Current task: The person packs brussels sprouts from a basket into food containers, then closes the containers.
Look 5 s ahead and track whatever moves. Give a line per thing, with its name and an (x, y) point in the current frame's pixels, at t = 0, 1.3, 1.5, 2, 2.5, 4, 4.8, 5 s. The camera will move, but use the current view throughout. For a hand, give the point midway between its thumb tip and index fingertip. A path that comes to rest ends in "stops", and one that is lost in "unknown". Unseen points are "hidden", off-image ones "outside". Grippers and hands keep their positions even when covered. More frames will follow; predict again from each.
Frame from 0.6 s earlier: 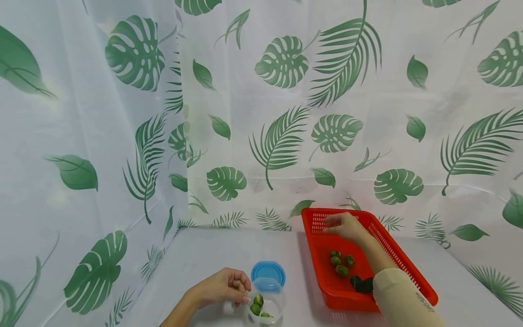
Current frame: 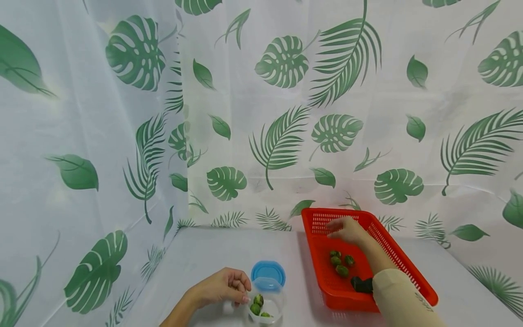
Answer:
green brussels sprout: (335, 253) (335, 253) (335, 253) (334, 253) (334, 253) (332, 249) (328, 242) (327, 239)
right hand: (335, 232) (341, 247) (340, 249) (341, 251) (340, 251) (337, 248) (332, 240) (330, 237)

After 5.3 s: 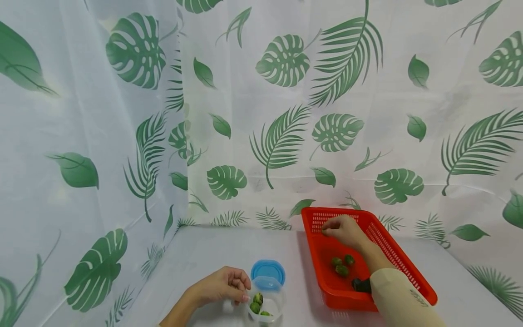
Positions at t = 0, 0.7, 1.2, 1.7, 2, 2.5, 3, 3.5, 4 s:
green brussels sprout: (325, 232) (320, 221) (306, 213) (290, 217) (282, 225) (272, 240) (268, 249) (266, 259) (265, 265)
right hand: (330, 230) (326, 219) (313, 213) (296, 218) (289, 224) (278, 240) (274, 248) (271, 257) (271, 264)

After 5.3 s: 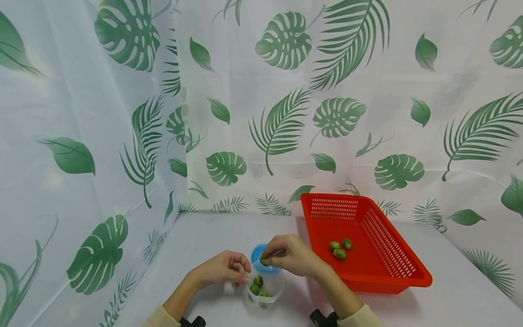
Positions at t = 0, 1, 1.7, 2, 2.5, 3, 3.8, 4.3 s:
green brussels sprout: (265, 261) (265, 280) (265, 285) (265, 286) (265, 288) (267, 288) (274, 289) (274, 289)
right hand: (272, 259) (272, 279) (271, 284) (271, 286) (271, 287) (271, 286) (270, 274) (272, 258)

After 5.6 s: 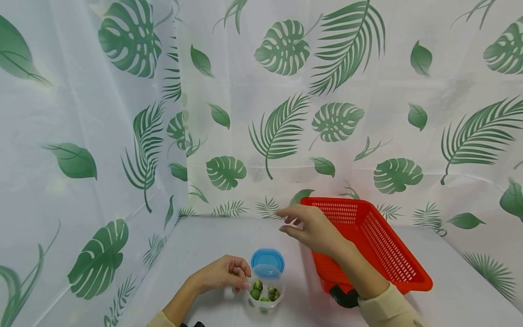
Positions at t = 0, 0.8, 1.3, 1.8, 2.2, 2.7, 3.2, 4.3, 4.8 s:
right hand: (286, 223) (304, 210) (313, 206) (320, 206) (324, 208) (328, 210) (333, 213) (343, 220) (346, 229)

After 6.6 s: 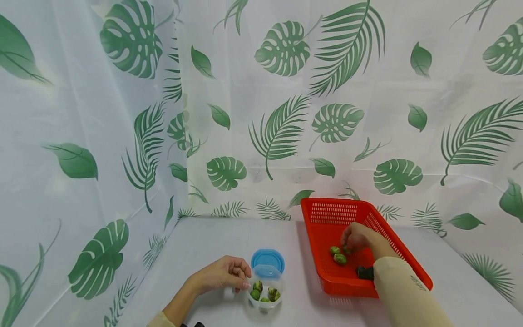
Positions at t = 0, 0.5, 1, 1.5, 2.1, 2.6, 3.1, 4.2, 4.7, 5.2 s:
green brussels sprout: (347, 249) (347, 249) (347, 246) (344, 236) (338, 224) (333, 218) (326, 212) (305, 206) (292, 209) (287, 215)
right hand: (353, 246) (352, 246) (353, 244) (349, 233) (343, 223) (337, 217) (330, 209) (310, 203) (298, 208) (293, 213)

